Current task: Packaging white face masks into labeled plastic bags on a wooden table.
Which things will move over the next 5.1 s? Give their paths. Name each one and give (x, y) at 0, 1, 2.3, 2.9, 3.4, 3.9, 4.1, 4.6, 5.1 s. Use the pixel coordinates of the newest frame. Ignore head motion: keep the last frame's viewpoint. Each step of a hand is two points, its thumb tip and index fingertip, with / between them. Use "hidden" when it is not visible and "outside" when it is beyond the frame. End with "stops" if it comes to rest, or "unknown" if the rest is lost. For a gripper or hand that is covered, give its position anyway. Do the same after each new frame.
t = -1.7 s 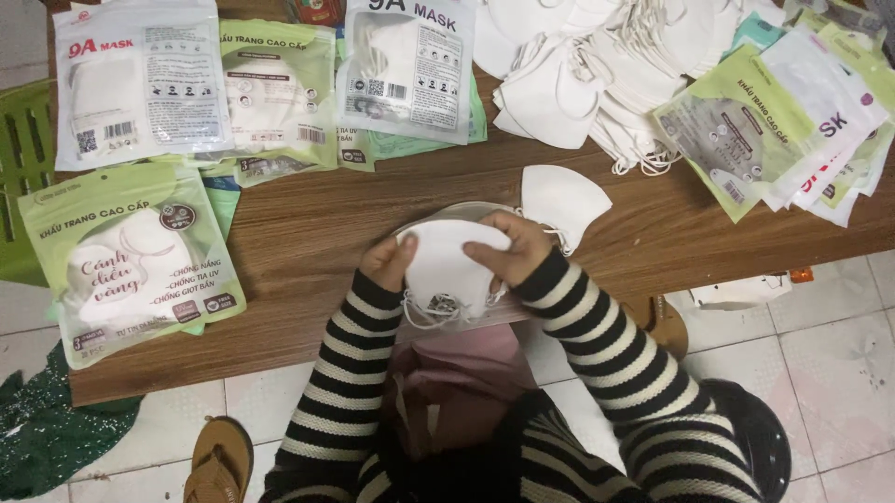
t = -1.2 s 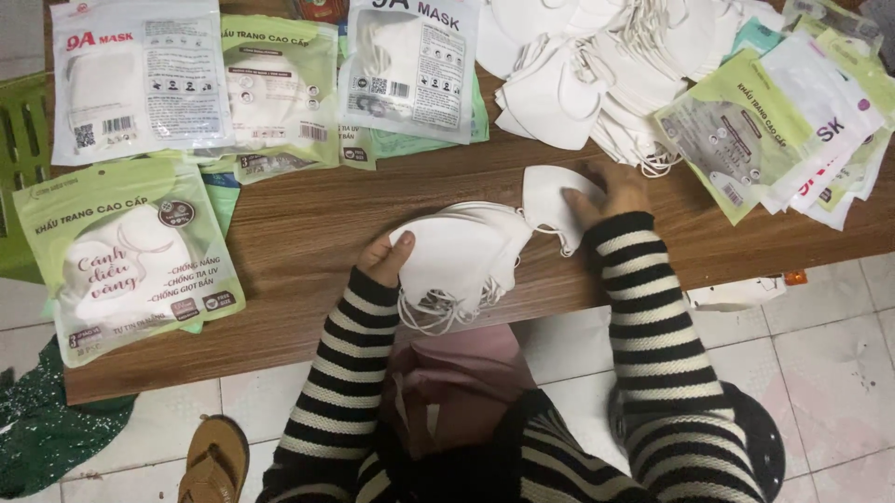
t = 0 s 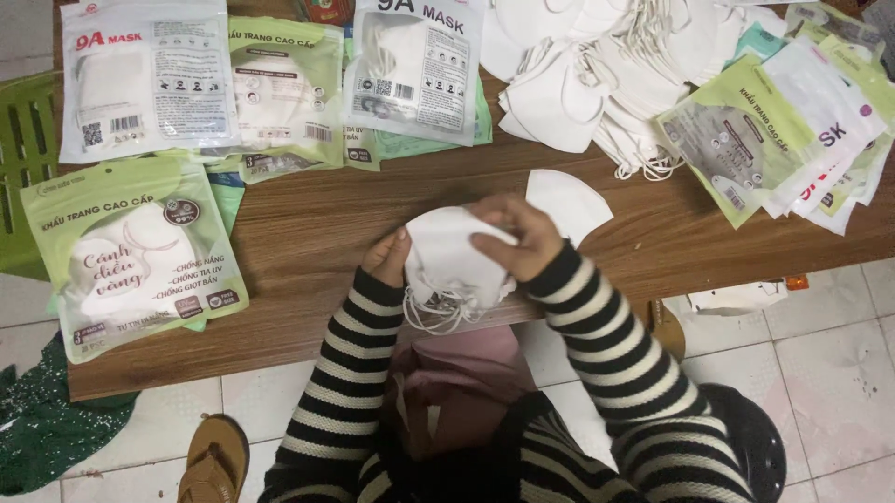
stack of white face masks: (447, 260) (450, 260) (437, 256) (347, 218) (419, 249) (457, 247) (457, 247) (455, 244) (446, 251)
pile of white face masks: (489, 221) (489, 221) (489, 221) (463, 253) (585, 206) (582, 200) (569, 180) stops
white face mask: (568, 204) (559, 204) (435, 248) hidden hidden hidden hidden hidden hidden
left hand: (402, 229)/(418, 232) (409, 234)/(419, 249) (411, 231)/(421, 237) (322, 218)/(353, 204) (382, 234)/(389, 232) (419, 230)/(428, 229) (422, 229)/(431, 231) (419, 227)/(428, 228) (409, 223)/(426, 219)
right hand: (465, 238)/(473, 208) (571, 210)/(597, 184) (454, 250)/(462, 213) (420, 297)/(422, 259) (526, 241)/(531, 204) (550, 208)/(574, 155) (551, 214)/(572, 162) (568, 184)/(574, 176) (490, 224)/(494, 211)

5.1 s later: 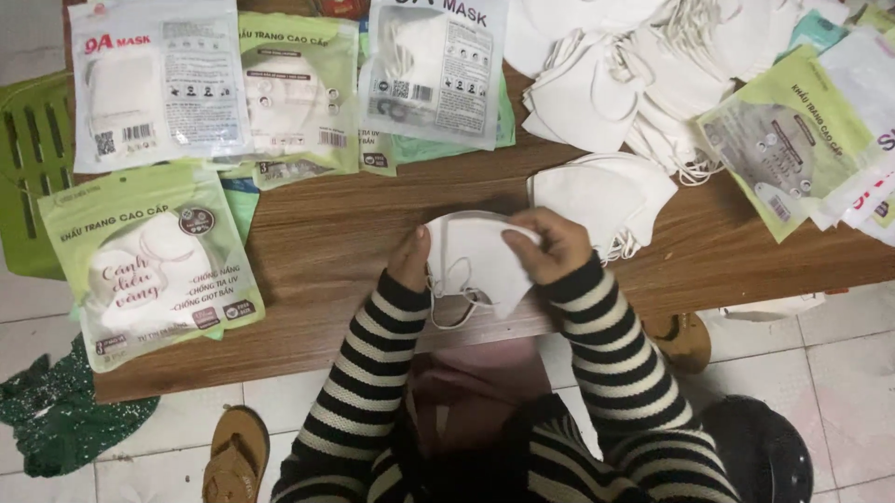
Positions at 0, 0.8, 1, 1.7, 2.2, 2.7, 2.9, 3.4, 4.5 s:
white face mask: hidden hidden hidden hidden hidden (570, 193) (569, 193) (552, 207) hidden
left hand: (424, 229)/(441, 223) (436, 232)/(448, 233) (436, 231)/(445, 234) (423, 224)/(444, 226) (439, 227)/(447, 229) (438, 228)/(443, 226) (437, 228)/(443, 226) (439, 226)/(445, 228) (439, 231)/(422, 198)
right hand: (508, 232)/(513, 219) (565, 207)/(591, 157) (565, 206)/(587, 157) (490, 231)/(499, 221) (550, 193)/(567, 167) (567, 204)/(596, 157) (566, 204)/(591, 168) (569, 200)/(581, 191) (570, 203)/(603, 158)

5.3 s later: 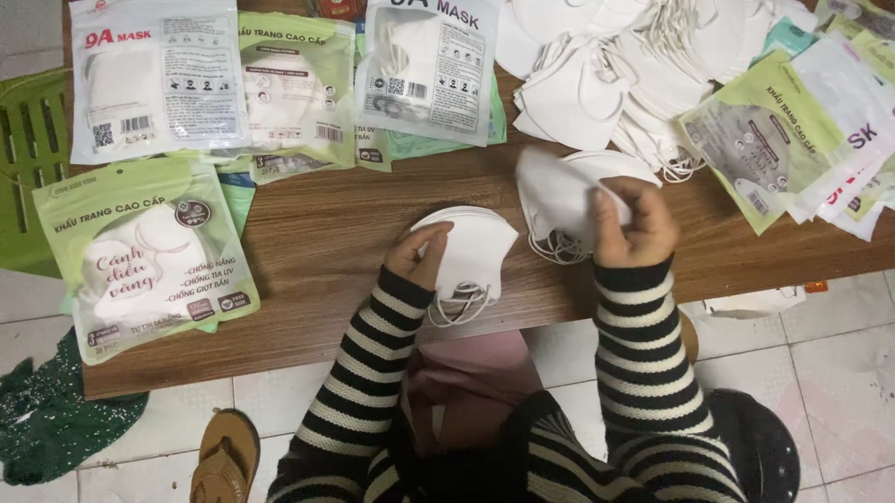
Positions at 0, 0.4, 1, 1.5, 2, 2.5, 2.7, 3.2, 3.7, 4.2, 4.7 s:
white face mask: (566, 193) (469, 261) hidden hidden hidden hidden hidden hidden hidden hidden hidden
white face mask: hidden hidden hidden (566, 199) (502, 252) (470, 259) hidden hidden hidden hidden hidden
white face mask: hidden hidden hidden hidden hidden hidden hidden hidden (564, 204) (492, 251) hidden
right hand: (589, 193)/(597, 186) (494, 238)/(499, 225) (573, 199)/(603, 156) (583, 193)/(590, 170) (528, 231)/(535, 216) (493, 237)/(500, 219) (546, 203)/(558, 182) (574, 203)/(600, 160) (586, 194)/(591, 174) (529, 222)/(536, 210) (562, 195)/(577, 176)

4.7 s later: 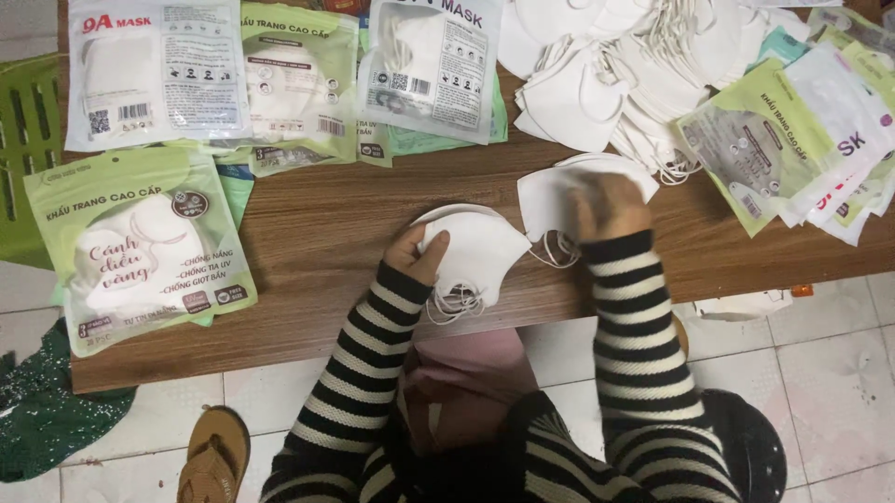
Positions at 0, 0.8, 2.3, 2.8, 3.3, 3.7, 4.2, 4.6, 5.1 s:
white face mask: hidden hidden hidden hidden (575, 194) (587, 195) (483, 255) hidden hidden
right hand: (562, 193)/(577, 175) (599, 183)/(605, 177) (574, 207)/(601, 167) (574, 209)/(602, 179) (574, 209)/(601, 187) (596, 193)/(612, 190) (495, 242)/(504, 235) (512, 219)/(518, 210) (572, 209)/(598, 171)

